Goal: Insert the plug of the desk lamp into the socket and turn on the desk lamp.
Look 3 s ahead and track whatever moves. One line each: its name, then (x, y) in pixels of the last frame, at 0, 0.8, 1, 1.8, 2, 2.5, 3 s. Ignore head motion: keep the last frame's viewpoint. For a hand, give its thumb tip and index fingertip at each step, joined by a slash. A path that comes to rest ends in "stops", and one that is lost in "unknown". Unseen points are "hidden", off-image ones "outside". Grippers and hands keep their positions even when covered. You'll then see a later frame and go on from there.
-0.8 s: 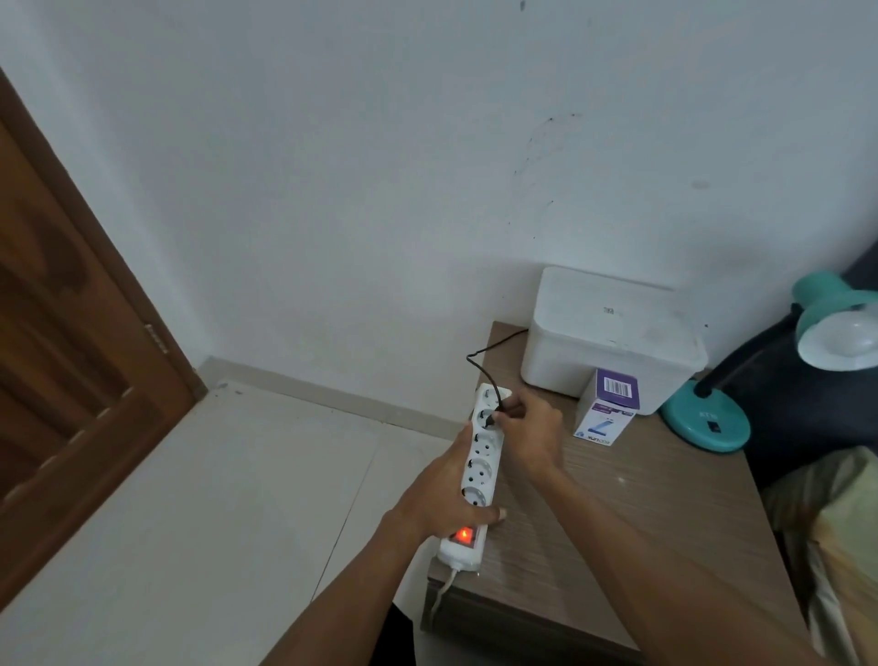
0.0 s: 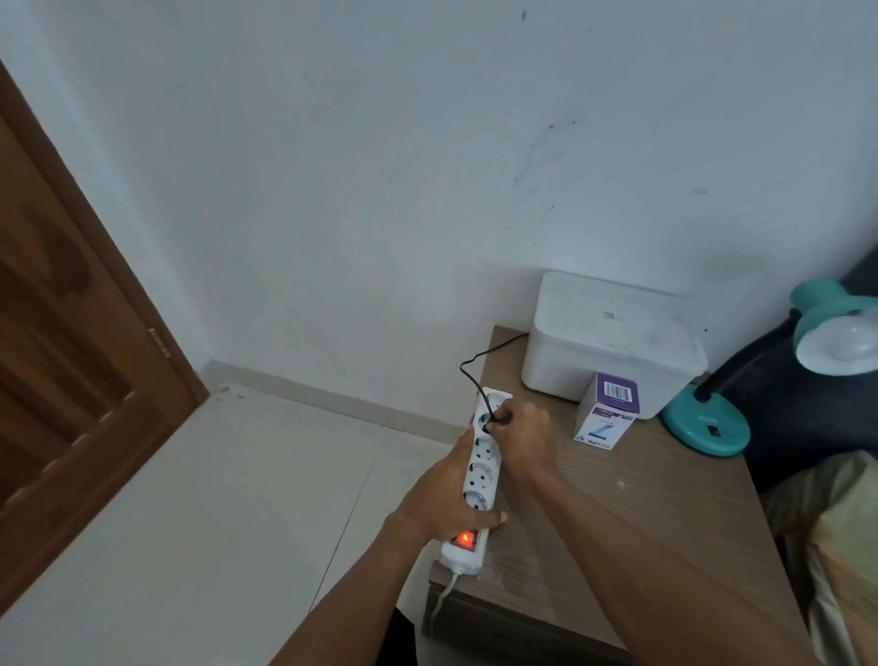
left hand: (511, 517)/(483, 429) (634, 524)/(625, 466) (690, 518)/(677, 469) (705, 455)/(695, 419) stops
right hand: (493, 425)/(490, 426) (662, 526)/(670, 504) (720, 523)/(724, 505) (720, 458)/(722, 433) (719, 458)/(723, 433) (713, 459)/(722, 430) (710, 455)/(721, 425)

